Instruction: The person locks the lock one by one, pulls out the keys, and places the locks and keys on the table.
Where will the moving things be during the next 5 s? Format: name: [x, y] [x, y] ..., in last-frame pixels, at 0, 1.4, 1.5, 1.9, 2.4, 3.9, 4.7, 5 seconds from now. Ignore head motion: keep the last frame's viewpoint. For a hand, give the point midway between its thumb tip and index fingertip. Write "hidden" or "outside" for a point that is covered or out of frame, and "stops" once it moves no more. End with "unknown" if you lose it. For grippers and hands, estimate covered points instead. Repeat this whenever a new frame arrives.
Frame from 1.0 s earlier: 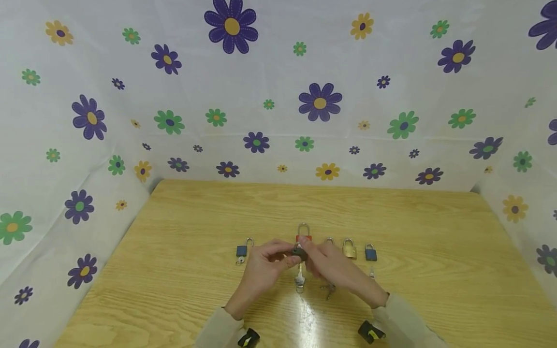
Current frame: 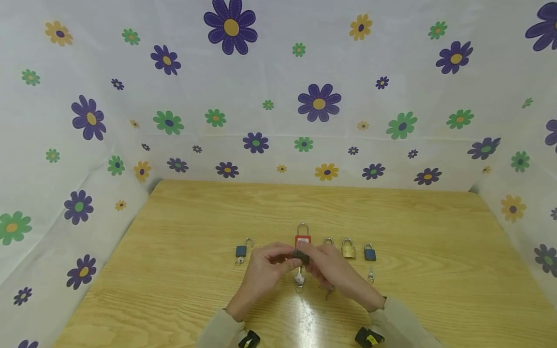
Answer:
black padlock: [301, 256] [294, 246] [295, 246] [293, 246] [294, 244] [259, 231] stops
dark key on a ring: hidden [296, 261] [298, 260] hidden hidden [276, 276] stops
left hand: [291, 252] [285, 242] [285, 241] [285, 241] [284, 240] [251, 228] stops
right hand: [295, 252] [289, 255] [288, 257] [285, 259] [291, 260] [275, 277] [274, 270] [280, 264]

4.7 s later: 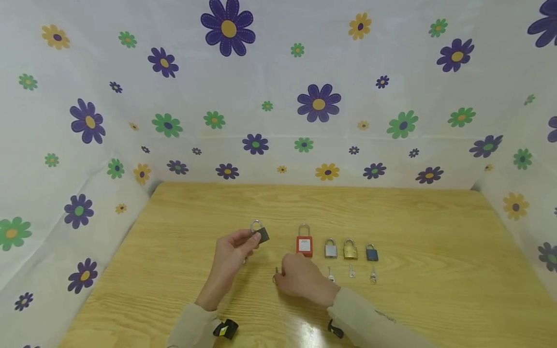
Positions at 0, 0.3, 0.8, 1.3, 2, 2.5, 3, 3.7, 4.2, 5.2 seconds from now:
black padlock: [261, 234] [261, 235] [276, 243] [279, 247] stops
left hand: [252, 230] [253, 232] [268, 238] [270, 242] [272, 243] [270, 241] [271, 241] [235, 249] [238, 255] [238, 256]
right hand: [275, 272] [281, 266] [326, 254] [337, 257] [338, 261] [338, 264] [337, 265] [337, 267] [338, 268] [336, 271]

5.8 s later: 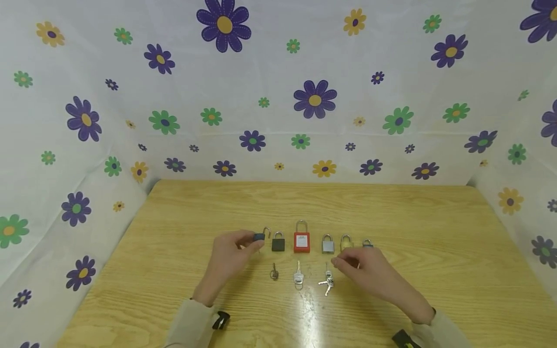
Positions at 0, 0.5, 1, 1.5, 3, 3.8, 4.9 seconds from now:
blue padlock: [259, 237] [285, 255] [292, 261] [297, 268] [302, 267] [305, 271] [306, 271]
left hand: [255, 236] [279, 253] [284, 260] [291, 267] [293, 264] [297, 266] [297, 267]
right hand: [323, 260] [310, 254] [296, 261] [293, 263] [295, 258] [300, 261] [299, 263]

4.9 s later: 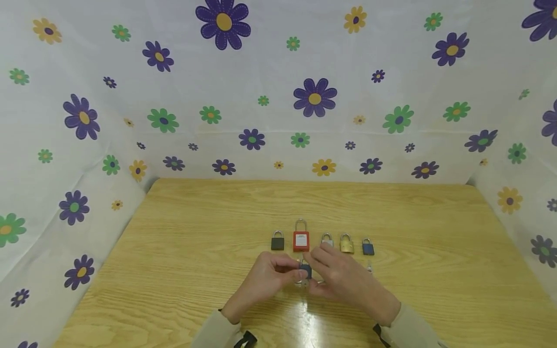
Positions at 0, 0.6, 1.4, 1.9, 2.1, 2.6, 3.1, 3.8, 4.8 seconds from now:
blue padlock: [305, 271] [303, 263] [302, 259] [301, 260] [303, 261] [290, 241] [255, 234] [237, 242] [234, 241]
small dark key: hidden hidden hidden [304, 271] [306, 272] [306, 273] [298, 265] [262, 273] hidden
left hand: [297, 267] [295, 259] [293, 254] [292, 255] [293, 255] [282, 237] [250, 231] [232, 238] [229, 236]

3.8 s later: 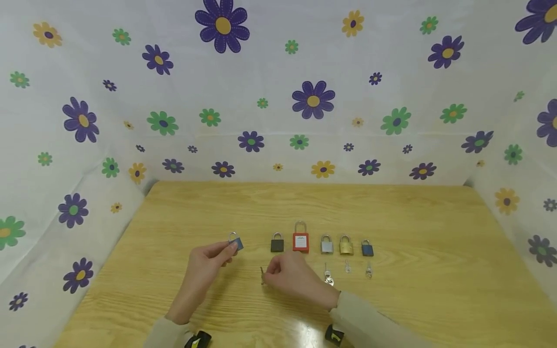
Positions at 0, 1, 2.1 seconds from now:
blue padlock: [237, 244] [233, 243] [251, 244]
small dark key: [262, 275] hidden [248, 275]
left hand: [231, 239] [229, 237] [246, 240]
right hand: [259, 273] [246, 267] [348, 232]

